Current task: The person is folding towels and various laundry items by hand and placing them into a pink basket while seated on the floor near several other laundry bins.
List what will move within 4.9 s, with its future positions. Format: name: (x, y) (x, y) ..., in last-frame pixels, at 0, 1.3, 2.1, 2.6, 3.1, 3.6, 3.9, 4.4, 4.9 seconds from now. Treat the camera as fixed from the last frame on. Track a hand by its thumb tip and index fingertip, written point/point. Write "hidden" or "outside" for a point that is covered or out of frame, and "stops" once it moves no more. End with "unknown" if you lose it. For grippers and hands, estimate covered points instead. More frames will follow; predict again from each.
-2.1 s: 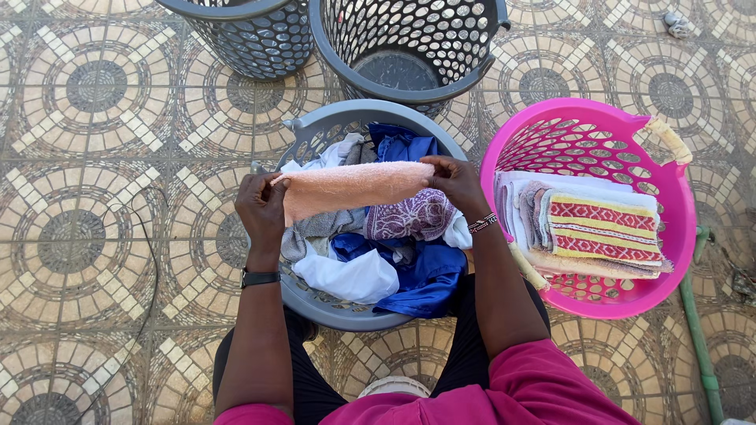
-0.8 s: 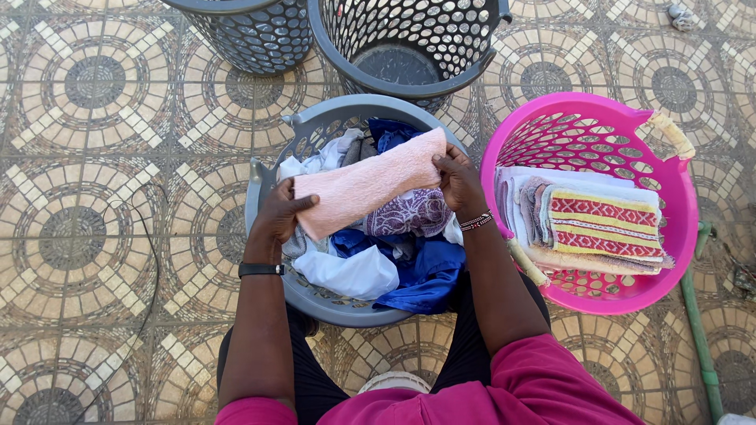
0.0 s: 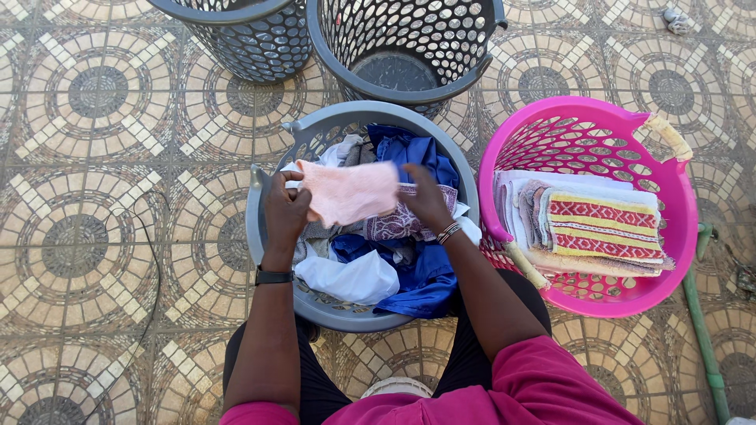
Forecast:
peach hand towel: (350, 191) (361, 183) (372, 212) (356, 228) (341, 206) (353, 184) (358, 186) (555, 231) (603, 229)
left hand: (302, 199)/(299, 185) (365, 202)/(369, 198) (374, 211)/(359, 207) (355, 210)/(347, 207) (262, 183)/(267, 188) (269, 188)/(273, 188) (271, 184)/(273, 184) (483, 218)/(473, 207) (571, 206)/(543, 201)
right hand: (399, 200)/(401, 173) (370, 196)/(363, 191) (371, 202)/(369, 185) (356, 254)/(351, 237) (396, 224)/(397, 217) (437, 160)/(428, 163) (443, 159)/(436, 161) (641, 213)/(637, 218) (673, 220)/(681, 215)

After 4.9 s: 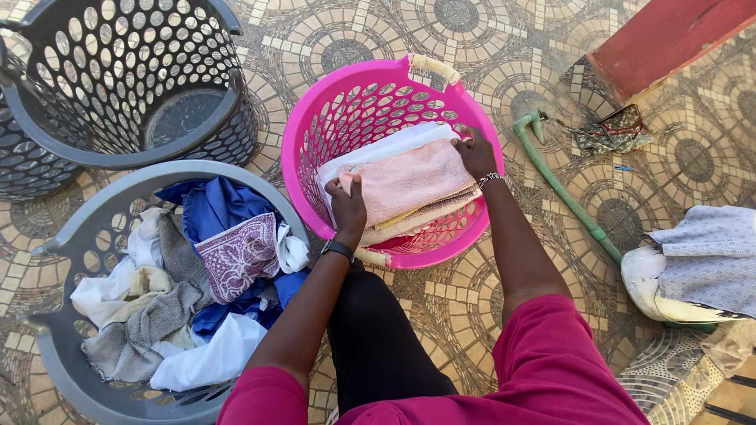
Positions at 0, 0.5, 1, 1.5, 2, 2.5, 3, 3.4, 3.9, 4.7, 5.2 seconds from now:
purple and white patterned towel: (240, 254) (240, 254) (240, 254) (240, 254) (240, 254) (240, 254) (231, 263) (166, 300) (120, 275) (134, 306) (105, 299)
left hand: (357, 182)/(340, 186) (371, 203)/(330, 175) (409, 238)/(400, 181) (403, 242)/(377, 183) (304, 262)/(272, 224) (156, 321)/(150, 312) (180, 315)/(176, 302) (179, 316)/(156, 277) (73, 318)/(67, 313) (47, 341)/(43, 343) (15, 341)/(1, 343)
right hand: (454, 144)/(460, 136) (458, 151)/(464, 137) (406, 185)/(417, 158) (420, 172)/(444, 148) (400, 190)/(432, 158) (181, 333)/(177, 309) (250, 257)/(246, 227) (168, 317)/(142, 322) (160, 232)/(159, 243) (163, 288)/(159, 272) (147, 256)/(146, 247)

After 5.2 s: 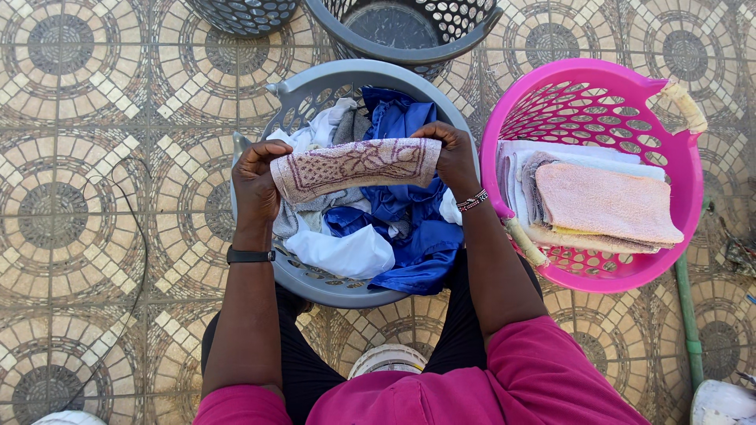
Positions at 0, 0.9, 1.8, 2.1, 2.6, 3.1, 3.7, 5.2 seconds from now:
purple and white patterned towel: (357, 166) (353, 166) (359, 163) (356, 166) (357, 157) (356, 151) (358, 157) (365, 165)
left hand: (290, 162)/(280, 158) (297, 165)/(283, 160) (301, 169)/(295, 166) (291, 162)/(287, 159) (295, 160)/(294, 160) (286, 156)/(287, 159) (296, 159)/(283, 154) (311, 171)/(302, 166)
right hand: (412, 150)/(414, 141) (408, 149)/(407, 159) (420, 148)/(418, 144) (415, 145)/(417, 144) (418, 143)/(419, 131) (418, 138)/(414, 130) (417, 141)/(419, 127) (424, 136)/(420, 138)

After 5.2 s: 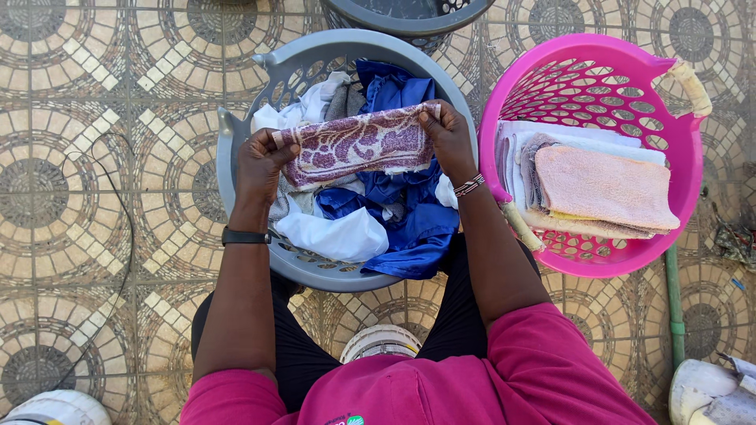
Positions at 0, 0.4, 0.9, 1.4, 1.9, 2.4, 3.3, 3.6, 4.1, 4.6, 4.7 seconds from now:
purple and white patterned towel: (357, 145) (365, 138) (462, 154) (652, 173) (625, 194) (612, 193) stops
light gray terry towel: (287, 198) (287, 198) (287, 198) (287, 198) (287, 198) (287, 198) (287, 198) (300, 175) (371, 137) (393, 131) (390, 137)
left hand: (298, 151)/(289, 145) (295, 133)/(295, 134) (397, 176)/(407, 170) (587, 196)/(587, 201) (559, 213)/(558, 214) (535, 232)/(561, 209) (285, 178)/(287, 177) (294, 185)/(293, 190) (372, 201)/(388, 211) (351, 162)/(350, 164) (351, 165)/(363, 159)
right hand: (419, 115)/(415, 117) (439, 106)/(431, 114) (529, 130)/(530, 124) (720, 200)/(720, 198) (682, 234)/(677, 220) (599, 193)/(637, 177) (337, 243)/(330, 223) (345, 218)/(339, 200) (371, 147)/(372, 131) (466, 119)/(420, 102) (460, 125)/(412, 107)

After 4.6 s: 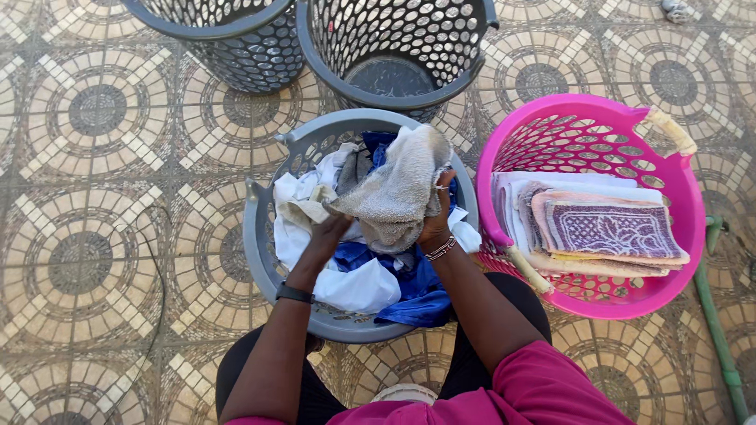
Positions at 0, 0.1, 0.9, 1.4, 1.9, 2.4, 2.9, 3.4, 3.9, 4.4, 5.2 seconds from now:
light gray terry towel: (392, 189) (390, 194) (378, 206) (355, 194) (340, 201) (354, 196) (356, 215) (357, 200) (377, 183) (365, 191) (361, 197)
left hand: (358, 217)/(358, 219) (358, 220)/(370, 214) (338, 239)/(331, 197) (288, 199)/(287, 187) (299, 202)/(250, 177) (301, 213)/(295, 202) (279, 198)/(285, 206) (304, 214)/(295, 195) (314, 203)/(312, 199) (351, 225)/(343, 208) (352, 222)/(357, 209)
right hand: (455, 174)/(414, 163) (450, 180)/(407, 168) (438, 179)/(441, 169) (434, 178)/(438, 154) (408, 204)/(405, 186) (418, 188)/(415, 170) (426, 173)/(417, 177) (408, 193)/(415, 176) (458, 162)/(446, 155) (400, 191)/(378, 204) (378, 200)/(364, 209)

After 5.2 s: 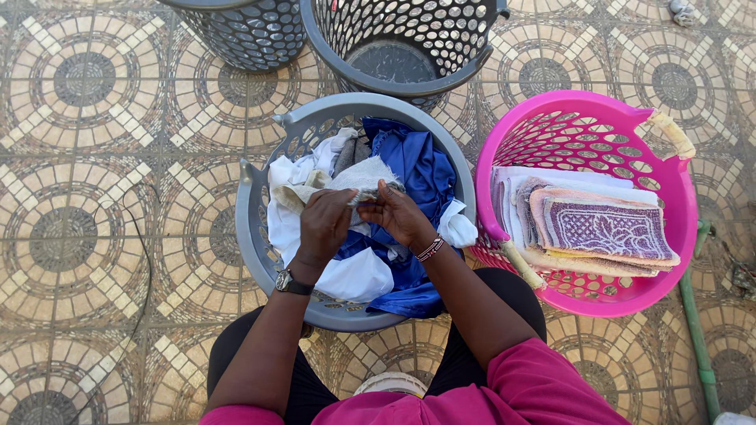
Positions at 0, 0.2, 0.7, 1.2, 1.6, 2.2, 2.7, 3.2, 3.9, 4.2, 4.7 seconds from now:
light gray terry towel: (363, 183) (351, 204) (345, 223) (354, 217) (355, 220) (355, 224) (325, 214) (351, 199) (376, 223) stops
left hand: (352, 209)/(358, 195) (336, 198)/(338, 188) (345, 208)/(342, 187) (351, 215)/(341, 180) (357, 215)/(351, 204) (354, 211)/(352, 210) (252, 181)/(252, 184) (284, 181)/(273, 176) (372, 217)/(366, 214) (368, 214)/(362, 213) (365, 210)/(355, 209)
right hand: (380, 188)/(364, 196) (379, 189)/(380, 196) (354, 216)/(362, 208) (363, 208)/(365, 208) (361, 207)/(361, 204) (349, 222)/(353, 217) (373, 238)/(373, 232) (400, 201)/(408, 204) (371, 203)/(385, 221) (374, 210)/(380, 214) (378, 212)/(380, 215)

